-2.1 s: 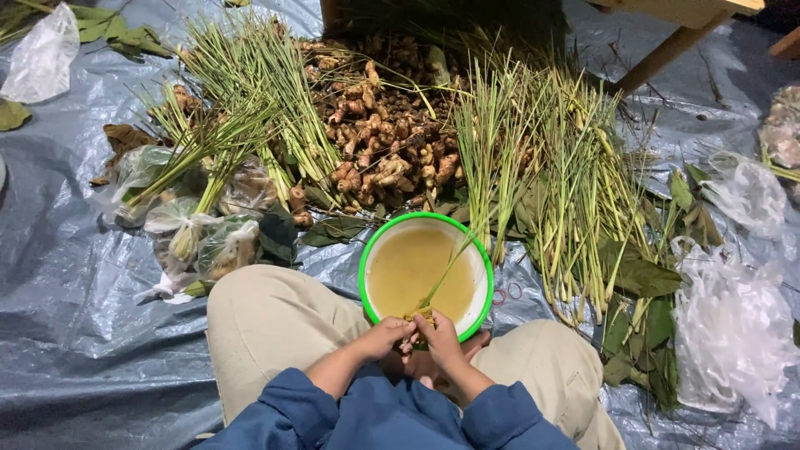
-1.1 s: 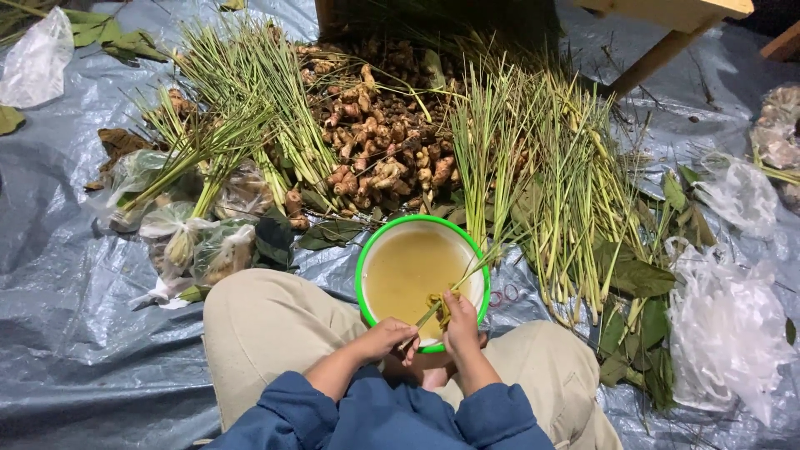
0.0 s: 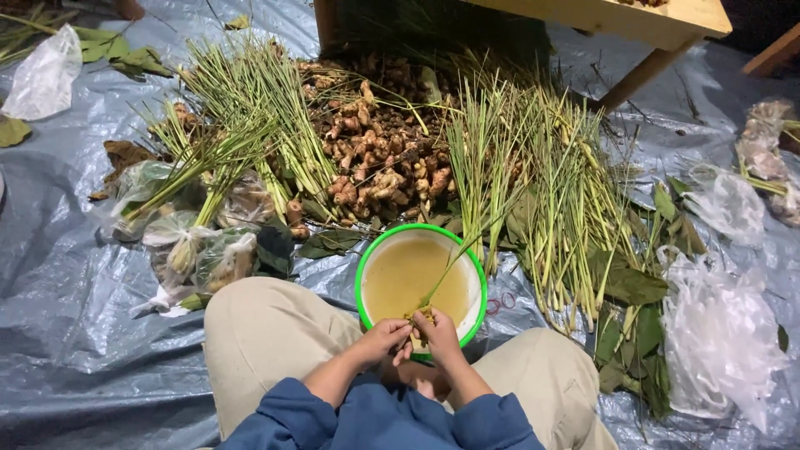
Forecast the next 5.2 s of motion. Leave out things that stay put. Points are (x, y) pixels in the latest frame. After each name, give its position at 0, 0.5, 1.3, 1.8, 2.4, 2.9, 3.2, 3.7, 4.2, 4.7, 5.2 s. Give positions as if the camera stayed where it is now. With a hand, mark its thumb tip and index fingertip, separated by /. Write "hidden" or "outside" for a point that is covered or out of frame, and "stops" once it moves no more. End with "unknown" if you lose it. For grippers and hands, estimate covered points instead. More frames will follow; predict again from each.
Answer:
lemongrass stalk: (441, 280) (447, 282) (453, 298) (440, 283) (444, 280) (435, 281) (436, 278) (438, 280) (442, 280) (457, 292) (454, 303)
small yellow cloth: (419, 324) (423, 319) (454, 304) (421, 317) (423, 321) (417, 320) (419, 318) (422, 321) (424, 321) (444, 313) (459, 305)
left hand: (412, 325)/(399, 340) (417, 326)/(402, 337) (415, 329)/(421, 346) (413, 321)/(413, 334) (417, 324)/(414, 335) (413, 323)/(411, 335) (416, 325)/(415, 337) (415, 327)/(420, 340) (420, 337)/(420, 350) (422, 342)/(423, 355) (419, 336)/(422, 353)
right hand: (415, 313)/(415, 320) (429, 302)/(426, 308) (464, 288)/(456, 288) (420, 307)/(420, 320) (422, 306)/(420, 315) (423, 306)/(419, 320) (417, 307)/(415, 317) (429, 308)/(421, 320) (427, 310)/(422, 318) (452, 298)/(443, 302) (470, 290)/(460, 292)

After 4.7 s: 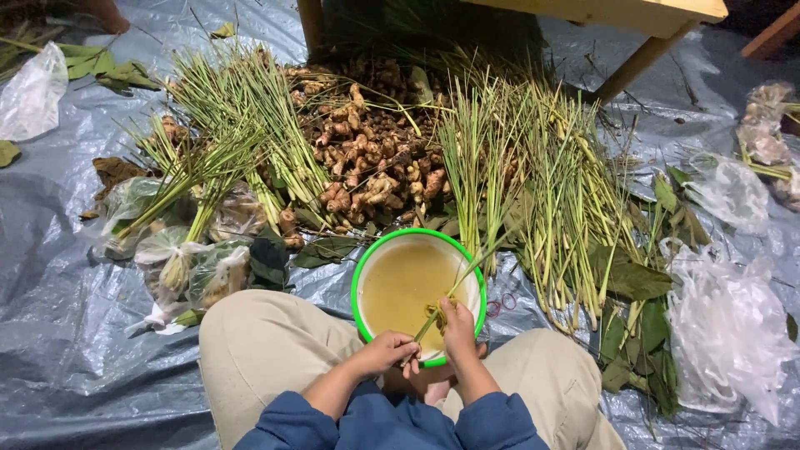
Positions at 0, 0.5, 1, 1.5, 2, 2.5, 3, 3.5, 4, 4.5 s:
lemongrass stalk: (450, 295) (448, 306) (422, 282) (435, 283) (442, 287) (446, 298) (447, 308) (430, 285) stops
small yellow cloth: (438, 316) (453, 307) (411, 322) (417, 324) (423, 323) (436, 315) (452, 310) (413, 324) stops
left hand: (416, 348)/(417, 361) (413, 342)/(416, 359) (404, 328)/(410, 338) (411, 336)/(417, 344) (412, 339)/(419, 347) (411, 341)/(419, 355) (411, 344)/(416, 358) (404, 330)/(406, 341) (404, 332)/(412, 344) (406, 337)/(413, 345)
right hand: (446, 301)/(437, 305) (464, 292)/(454, 294) (411, 317)/(410, 328) (416, 314)/(414, 321) (427, 309)/(421, 313) (442, 301)/(436, 301) (460, 294)/(453, 295) (410, 318)/(408, 326) stops

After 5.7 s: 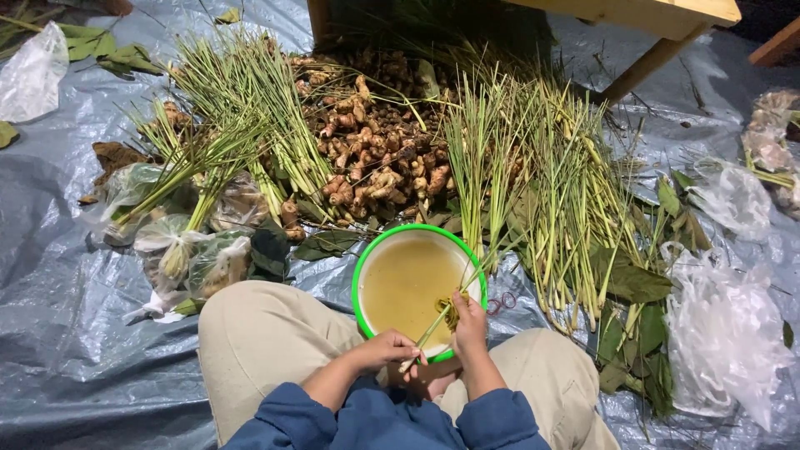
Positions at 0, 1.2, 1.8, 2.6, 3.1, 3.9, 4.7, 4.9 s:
lemongrass stalk: (446, 310) (425, 320) (422, 329) (429, 335) (430, 337) (428, 346) (414, 329) (401, 323)
small yellow cloth: (448, 311) (428, 325) (437, 317) (467, 306) (481, 302) (507, 301) (525, 300) (514, 297)
left hand: (418, 354)/(424, 365) (413, 335)/(418, 347) (412, 341)/(416, 353) (414, 350)/(415, 362) (414, 351)/(415, 364) (413, 358)/(414, 371) (408, 338)/(417, 347) (405, 320)/(409, 330)
right hand: (457, 295)/(450, 296) (435, 307)/(428, 308) (447, 299)/(439, 300) (479, 290)/(473, 290) (495, 287)/(489, 288) (530, 288)/(521, 291) (552, 293)/(537, 287) (542, 284)/(527, 286)

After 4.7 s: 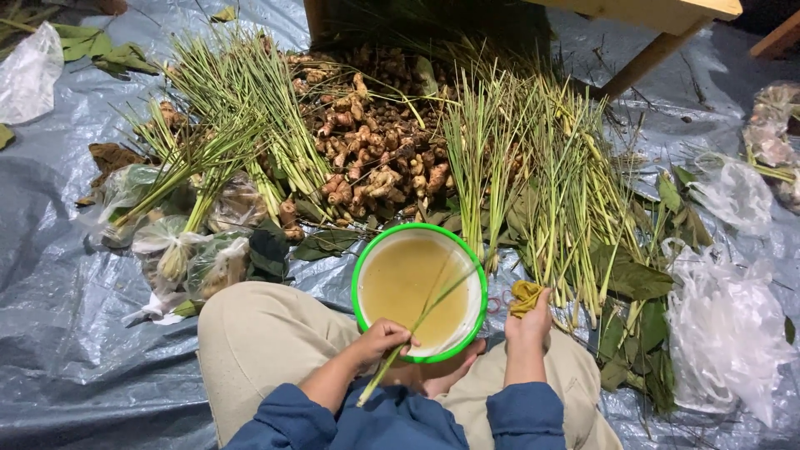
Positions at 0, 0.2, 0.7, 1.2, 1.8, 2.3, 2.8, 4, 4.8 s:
lemongrass stalk: (414, 328) (401, 322) (352, 344) (376, 348) (395, 340) (388, 338) (391, 338) (399, 338) (399, 344)
small yellow cloth: (525, 297) (514, 295) (458, 299) (425, 314) (441, 308) (413, 325) (416, 327) (432, 317) (445, 310)
left hand: (408, 337)/(416, 346) (404, 319)/(408, 328) (396, 310)/(405, 302) (404, 334)/(419, 310) (404, 328)/(412, 335) (402, 321)/(399, 333) (405, 322)/(400, 336) (410, 328)/(403, 341) (411, 331)/(405, 343)
right hand: (552, 290)/(536, 285) (542, 282)/(526, 283) (476, 285)/(467, 286) (436, 300)/(426, 299) (452, 291)/(442, 292) (412, 317)/(407, 318) (418, 313)/(411, 315) (438, 297)/(437, 303) (452, 292)/(450, 297)

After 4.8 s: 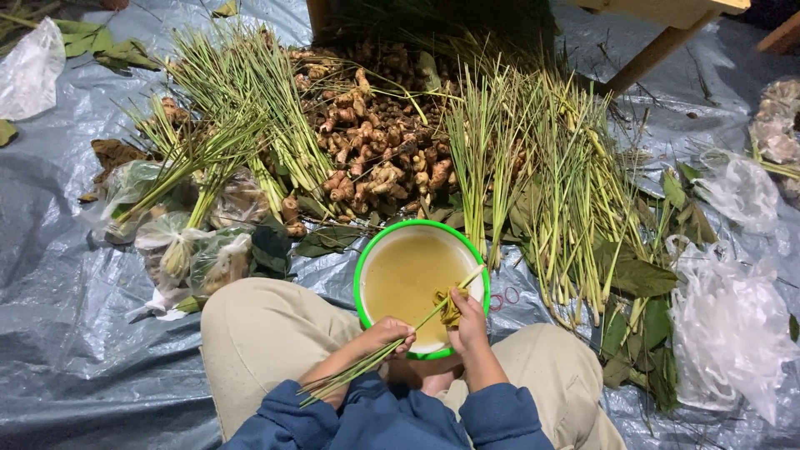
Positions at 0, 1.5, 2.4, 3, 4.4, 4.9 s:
small yellow cloth: (448, 306) (475, 297) (427, 317) (416, 328) (438, 313) (445, 311)
right hand: (455, 289)/(453, 294) (491, 281)/(484, 284) (438, 302)/(433, 306) (416, 318)/(410, 319) (447, 299)/(439, 297) (453, 296)/(447, 293)

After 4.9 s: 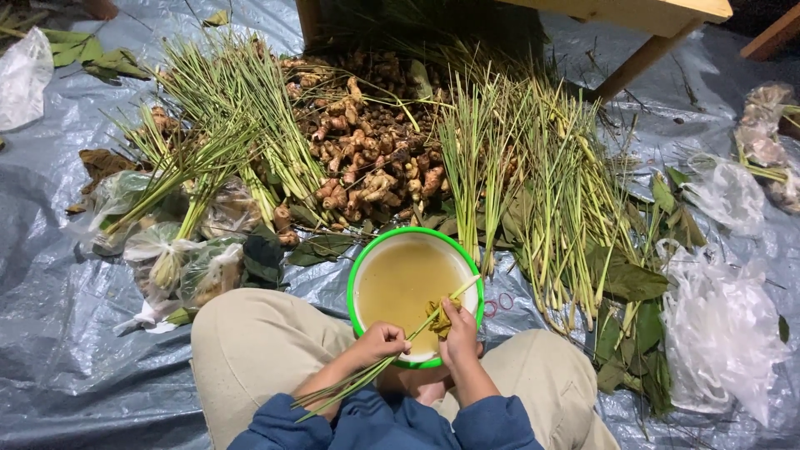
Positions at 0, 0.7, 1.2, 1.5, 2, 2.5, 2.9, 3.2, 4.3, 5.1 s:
small yellow cloth: (440, 318) (448, 314) (454, 311) (458, 309) (464, 307) (468, 306) (470, 304) (465, 302) (412, 329) (414, 328)
left hand: (408, 346)/(397, 353) (407, 349)/(397, 355) (409, 352)/(400, 358) (409, 354)/(400, 358) (409, 355)/(402, 361) (410, 357)/(403, 362) (411, 357)/(404, 363) (409, 355)/(400, 360) (400, 324)/(402, 340) (402, 332)/(396, 341)
right hand: (448, 302)/(441, 299) (457, 297)/(449, 297) (465, 295)/(459, 295) (470, 294)/(464, 293) (477, 293)/(471, 299) (481, 291)/(475, 294) (488, 290)/(476, 289) (486, 288)/(471, 293) (410, 320)/(405, 324) (419, 314)/(412, 312)

